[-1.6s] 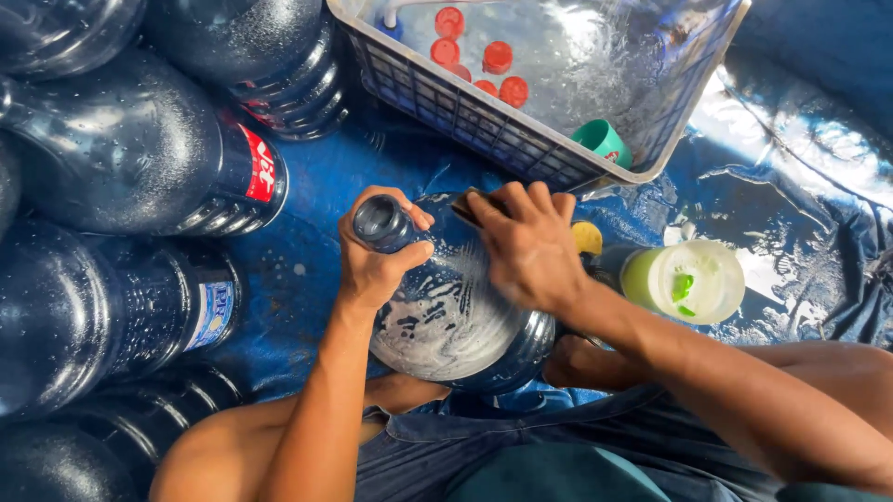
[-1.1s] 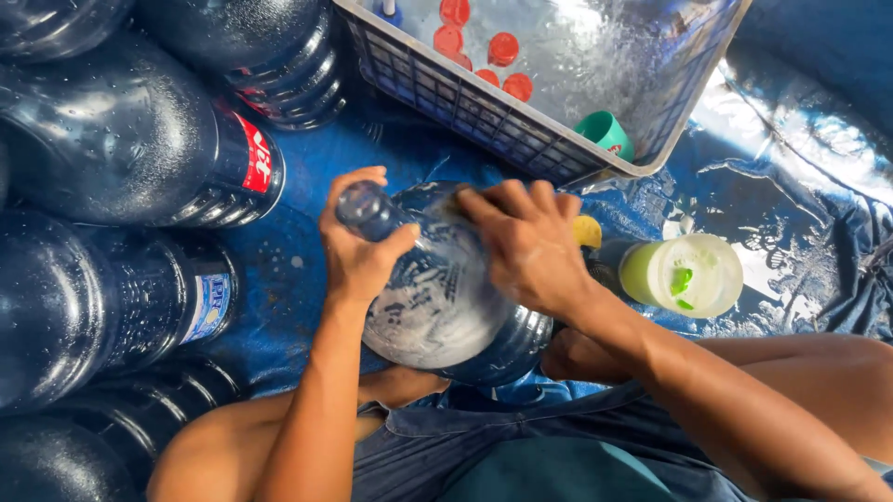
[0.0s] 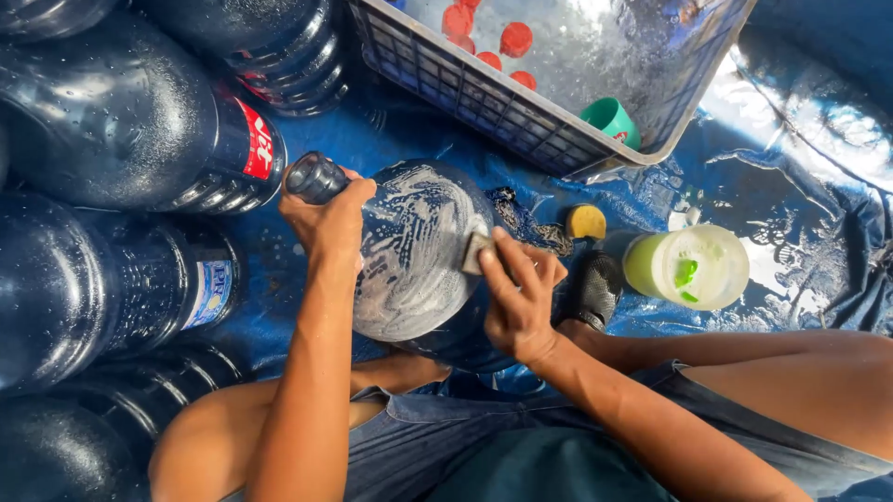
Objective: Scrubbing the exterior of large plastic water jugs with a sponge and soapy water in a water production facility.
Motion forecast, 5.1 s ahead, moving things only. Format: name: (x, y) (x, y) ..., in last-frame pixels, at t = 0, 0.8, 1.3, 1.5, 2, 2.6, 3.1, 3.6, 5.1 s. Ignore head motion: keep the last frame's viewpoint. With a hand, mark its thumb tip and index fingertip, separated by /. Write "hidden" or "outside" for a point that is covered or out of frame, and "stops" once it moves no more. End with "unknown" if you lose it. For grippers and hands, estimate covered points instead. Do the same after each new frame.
large blue water jug with red label: (423, 261) (432, 264) (435, 260) (433, 260) (429, 259) (434, 271) (432, 272) (445, 275) (434, 278)
small soapy sponge: (477, 252) (421, 262) (452, 326) (472, 258) (453, 322) (460, 238) (458, 283) (491, 206) (459, 245)
left hand: (375, 184)/(333, 167) (401, 201)/(370, 171) (388, 196)/(356, 169) (389, 193)/(355, 166) (382, 198)/(349, 169) (395, 218)/(364, 182) (405, 224)/(374, 187) (412, 224)/(382, 188) (382, 238)/(357, 194)
right hand: (491, 283)/(474, 252) (481, 283)/(415, 260) (488, 324)/(447, 325) (494, 295)/(470, 260) (489, 325)/(447, 318) (508, 265)/(458, 232) (508, 301)/(454, 279) (522, 234)/(495, 192) (494, 272)/(456, 243)

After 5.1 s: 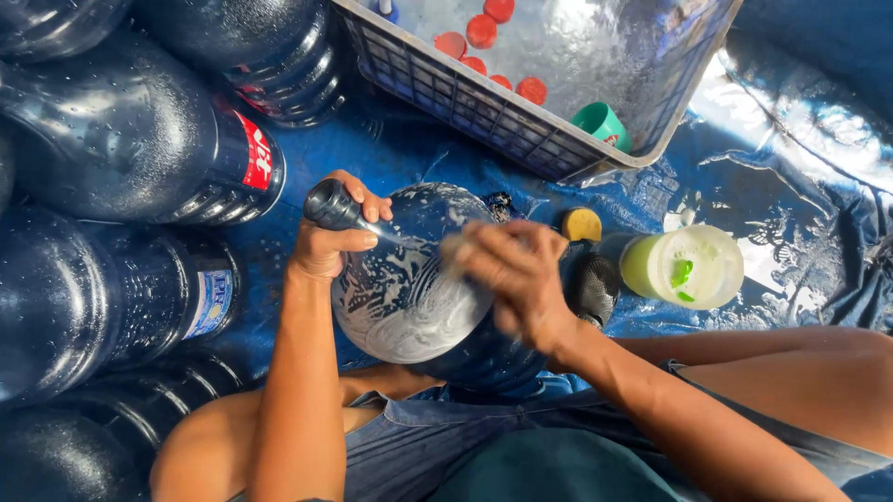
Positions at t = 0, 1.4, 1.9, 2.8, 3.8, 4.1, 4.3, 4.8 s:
small soapy sponge: (456, 251) (473, 299) (504, 235) (442, 317) (486, 300) (488, 256) (507, 263) (496, 215)
left hand: (381, 244)/(357, 202) (390, 186)/(353, 173) (392, 202)/(363, 183) (403, 214)/(377, 185) (392, 218)/(360, 188) (396, 226)/(365, 192) (387, 234)/(357, 198) (388, 253)/(362, 213)
right hand: (491, 276)/(453, 248) (494, 320)/(470, 303) (514, 262)/(503, 231) (490, 339)/(433, 315) (507, 325)/(485, 298) (509, 287)/(481, 256) (533, 289)/(498, 262) (518, 249)/(496, 207)

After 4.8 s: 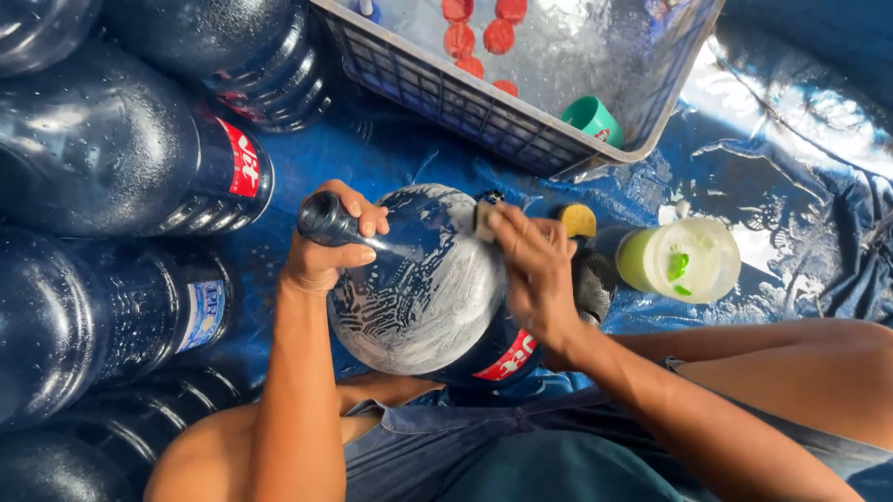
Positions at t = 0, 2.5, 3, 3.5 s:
large blue water jug with red label: (428, 287) (452, 228) (452, 234) (454, 253)
left hand: (378, 260)/(350, 219) (408, 214)/(384, 173) (404, 220)/(380, 180) (409, 223)/(378, 198)

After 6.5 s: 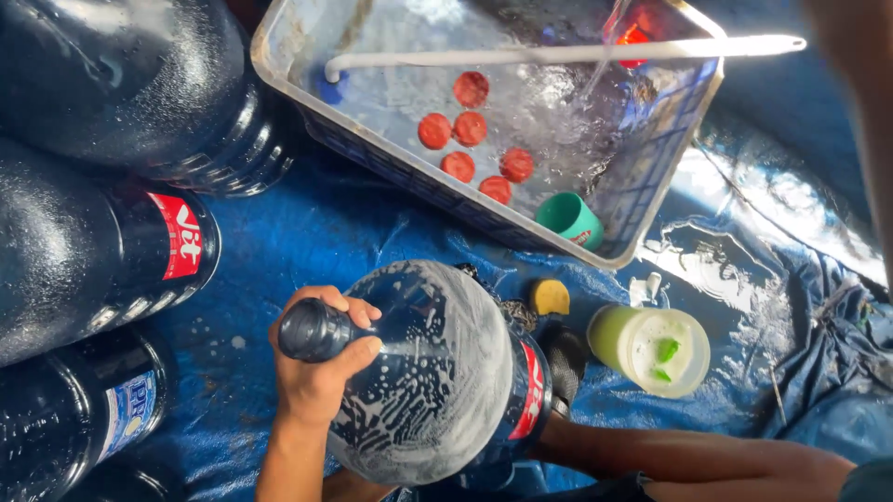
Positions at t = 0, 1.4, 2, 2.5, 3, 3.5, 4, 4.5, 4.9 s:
large blue water jug with red label: (426, 374) (417, 399) (417, 392) (409, 371) (395, 360) (389, 360) (380, 352) stops
small soapy sponge: hidden hidden hidden (649, 305) (461, 302) (467, 296) (417, 281) (446, 350) (438, 378)
left hand: (373, 347)/(343, 308) (351, 330)/(307, 322) (334, 326)/(288, 314) (303, 316)/(251, 317) (273, 328)/(228, 334) (263, 329)/(217, 338) (250, 335)/(207, 354) (246, 330)/(194, 360) (246, 329)/(192, 358)
right hand: (730, 145)/(750, 137) (627, 315)/(626, 317) (611, 314)/(614, 310) (644, 320)/(651, 318) (473, 348)/(473, 293) (474, 330)/(469, 283) (430, 338)/(422, 273) (450, 389)/(454, 344) (461, 413)/(449, 374)

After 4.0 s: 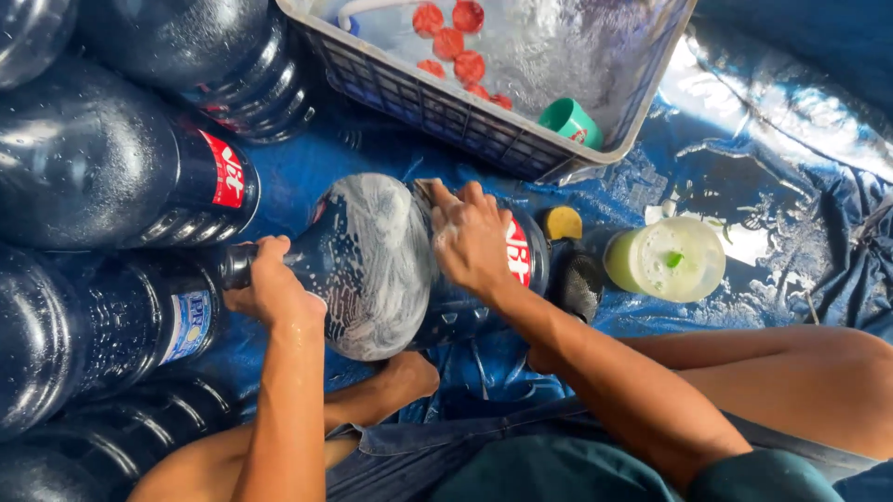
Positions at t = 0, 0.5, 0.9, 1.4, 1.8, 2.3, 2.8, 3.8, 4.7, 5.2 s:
large blue water jug with red label: (399, 266) (401, 268) (399, 265) (416, 274) (411, 275) (415, 278) (412, 277) (392, 260) (389, 265) (395, 281)
small soapy sponge: (427, 192) (455, 258) (449, 283) (468, 236) (470, 257) (467, 233) (474, 241) (526, 261) (423, 259) (449, 231)
left hand: (287, 241)/(253, 255) (284, 241)/(244, 268) (284, 237)/(242, 264) (307, 239)/(270, 245) (304, 236)/(262, 246) (316, 235)/(279, 233) (314, 231)/(277, 226) (281, 214)/(241, 222) (288, 227)/(249, 228) (304, 230)/(266, 219)
right hand: (439, 243)/(432, 187) (461, 297)/(462, 250) (472, 319)/(457, 277) (479, 280)/(475, 234) (471, 294)/(479, 245) (480, 276)/(478, 226) (486, 285)/(484, 228) (527, 275)/(531, 248) (440, 273)/(424, 241) (463, 264)/(455, 224)

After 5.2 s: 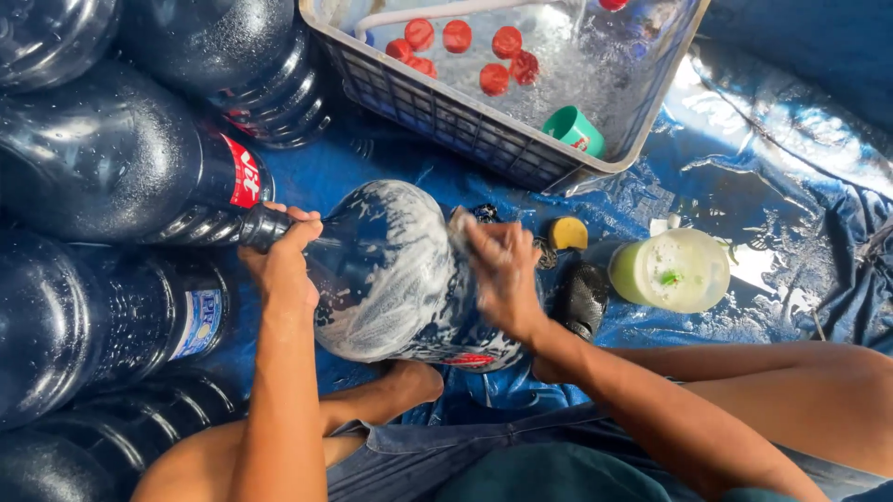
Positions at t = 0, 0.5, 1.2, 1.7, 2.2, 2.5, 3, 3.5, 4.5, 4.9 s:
small soapy sponge: (460, 229) (466, 237) (470, 259) (453, 272) (444, 259) (457, 241) (469, 270) (468, 261) (474, 237) (482, 234)
left hand: (318, 222)/(281, 209) (322, 227)/(286, 212) (318, 225)/(286, 210) (304, 201)/(254, 209) (322, 226)/(284, 208) (326, 231)/(289, 209) (326, 207)/(298, 207) (325, 214)/(282, 209) (331, 235)/(296, 207) (354, 255)/(320, 222)
right hand: (472, 261)/(466, 222) (477, 273)/(463, 241) (451, 291)/(462, 250) (470, 291)/(462, 247) (463, 298)/(458, 247) (468, 277)/(470, 230) (459, 302)/(464, 263) (465, 288)/(471, 244) (481, 269)/(475, 230) (479, 256)/(480, 227)

